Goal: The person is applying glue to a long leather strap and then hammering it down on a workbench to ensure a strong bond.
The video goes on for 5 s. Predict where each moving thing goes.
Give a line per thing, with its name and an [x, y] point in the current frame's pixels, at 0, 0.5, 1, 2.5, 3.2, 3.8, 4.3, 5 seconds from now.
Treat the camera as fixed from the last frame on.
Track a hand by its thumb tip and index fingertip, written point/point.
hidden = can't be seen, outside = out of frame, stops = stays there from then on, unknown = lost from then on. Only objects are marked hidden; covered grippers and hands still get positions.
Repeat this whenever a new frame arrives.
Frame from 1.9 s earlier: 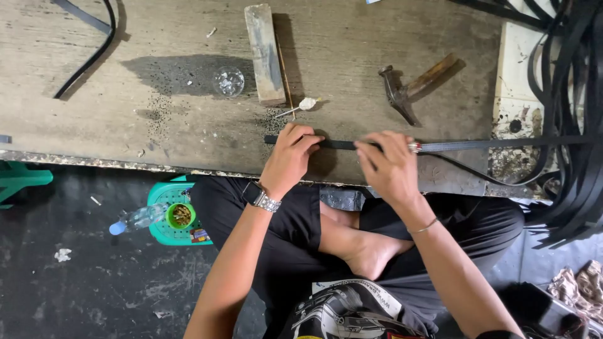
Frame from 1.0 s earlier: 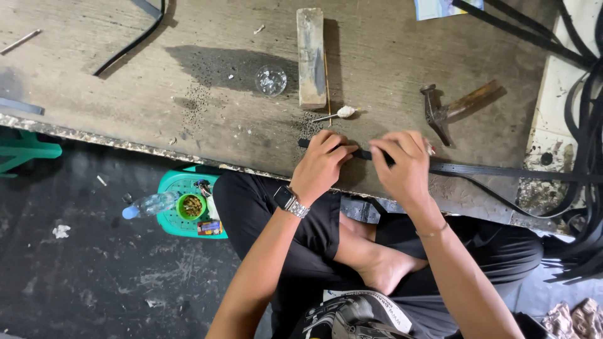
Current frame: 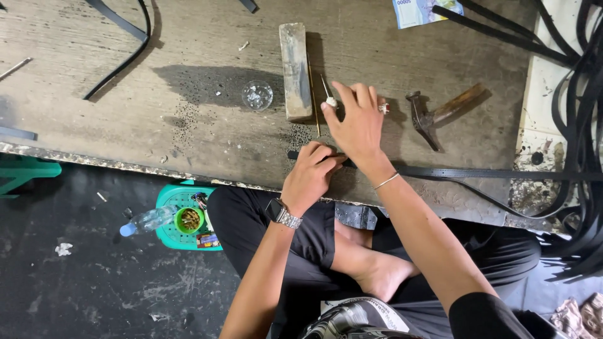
thin wooden brush stick: [314, 96] [314, 96] [324, 88] [396, 146] [384, 155] [409, 151] [409, 153] [402, 158]
right hand: [324, 104]/[333, 87] [322, 113]/[326, 113] [338, 110]/[344, 110] [361, 156]/[367, 156] [353, 159]/[356, 158] [371, 159]/[372, 160] [370, 156]/[372, 158] [363, 161]/[365, 162]

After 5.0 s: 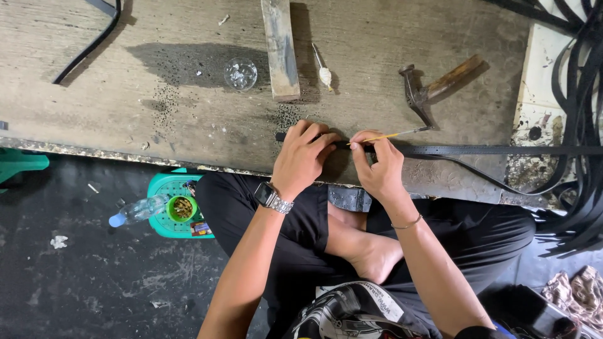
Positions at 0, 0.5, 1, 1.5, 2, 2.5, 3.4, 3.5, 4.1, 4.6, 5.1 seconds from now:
long black leather strap: [441, 150] [438, 150] [441, 150] [449, 154] [453, 150] [452, 151] [455, 151] [454, 151] [455, 151] [451, 151] [448, 153]
thin wooden brush stick: [391, 136] [369, 142] [381, 80] [377, 81] [377, 81] [377, 81] [377, 81] [377, 81] [377, 81] [376, 93] [401, 122]
left hand: [338, 143]/[337, 138] [338, 142]/[338, 136] [335, 140]/[337, 137] [337, 142]/[337, 137] [335, 142]/[338, 139] [334, 142]/[336, 138] [342, 146]/[346, 138] [350, 148]/[353, 141] stops
right hand: [352, 141]/[354, 141] [348, 142]/[347, 142] [381, 120]/[388, 101] [374, 149]/[369, 147] [376, 149]/[370, 149] [374, 151]/[369, 148] [370, 152]/[367, 149] [369, 153]/[366, 149] [366, 112]/[378, 112] [373, 117]/[380, 108] [364, 136]/[366, 135]

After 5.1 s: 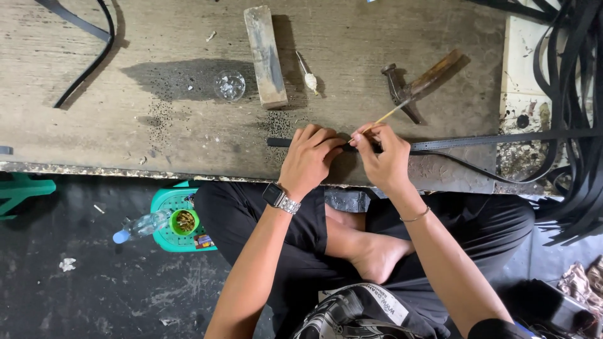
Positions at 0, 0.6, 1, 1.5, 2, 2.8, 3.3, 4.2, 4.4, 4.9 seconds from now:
thin wooden brush stick: [386, 116] [381, 127] [368, 141] [345, 69] [345, 69] [345, 69] [331, 69] [403, 117] [403, 122] [383, 140]
right hand: [356, 134]/[358, 133] [350, 140]/[356, 142] [347, 143]/[346, 144] [373, 135]/[368, 129] [380, 153]/[372, 151] [377, 157]/[370, 151] [334, 101]/[343, 93] [365, 135]/[371, 134] [360, 141]/[366, 142] [355, 146]/[358, 145]

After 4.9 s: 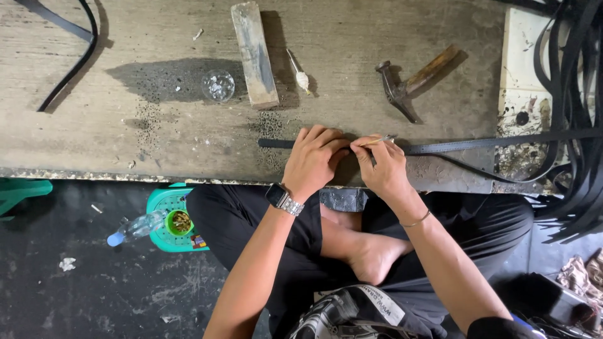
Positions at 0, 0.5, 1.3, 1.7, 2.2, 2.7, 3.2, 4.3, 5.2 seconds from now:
long black leather strap: [433, 148] [443, 146] [442, 143] [443, 143] [447, 143] [449, 148] [439, 149] [435, 150] [443, 146]
thin wooden brush stick: [375, 141] [367, 148] [356, 158] [356, 159] [357, 161] [442, 148] [407, 143] [387, 151] [428, 139]
left hand: [350, 148]/[348, 144] [351, 147]/[348, 144] [347, 145]/[346, 145] [349, 145]/[346, 145] [356, 152]/[355, 147] [360, 150]/[357, 149] [358, 152]/[357, 148] [359, 150]/[359, 148] [370, 152]/[370, 146]
right hand: [351, 144]/[354, 143] [401, 142]/[392, 147] [372, 154]/[372, 147] [373, 152]/[372, 149] [373, 153]/[372, 152] [415, 147]/[386, 138] [365, 146]/[360, 150] [359, 148]/[359, 153] [387, 141]/[378, 148]

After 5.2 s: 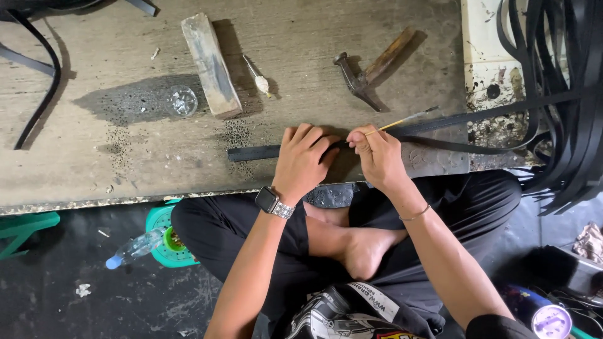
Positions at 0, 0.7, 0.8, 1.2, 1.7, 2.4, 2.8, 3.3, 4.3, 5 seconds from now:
long black leather strap: [413, 129] [413, 129] [412, 129] [406, 129] [423, 126] [431, 134] [433, 131] [434, 132] [415, 133] [423, 136]
thin wooden brush stick: [393, 124] [384, 131] [383, 131] [380, 114] [313, 89] [313, 89] [313, 89] [313, 89] [316, 85] [399, 140]
right hand: [355, 132]/[348, 141] [348, 137]/[345, 142] [346, 138]/[345, 143] [346, 132]/[345, 141] [358, 129]/[352, 125] [364, 146]/[360, 143] [364, 148]/[361, 144] [365, 148]/[361, 144] [329, 101]/[335, 104] [370, 133]/[368, 128]

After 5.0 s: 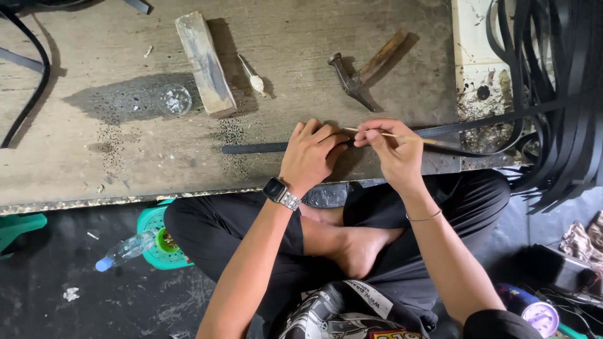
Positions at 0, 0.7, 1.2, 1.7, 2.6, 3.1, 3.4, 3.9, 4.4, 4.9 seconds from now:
long black leather strap: [422, 133] [419, 136] [417, 137] [417, 136] [441, 129] [440, 131] [444, 139] [437, 137] [405, 134] [400, 134]
thin wooden brush stick: [398, 137] [398, 137] [390, 140] [376, 148] [313, 59] stops
left hand: [350, 143]/[348, 139] [348, 145]/[348, 141] [349, 145]/[348, 141] [349, 143]/[348, 140] [349, 137]/[347, 136] [348, 139]/[346, 136] [350, 137]/[346, 137] [346, 139]/[339, 136] [313, 145]/[305, 143] [320, 144]/[317, 141]
right hand: [369, 130]/[366, 125] [355, 135]/[356, 135] [350, 137]/[354, 135] [348, 138]/[349, 136] [377, 139]/[371, 137] [378, 141]/[371, 137] [378, 137]/[371, 136] [374, 140]/[370, 140] [340, 144]/[338, 145] [335, 146]/[335, 143]

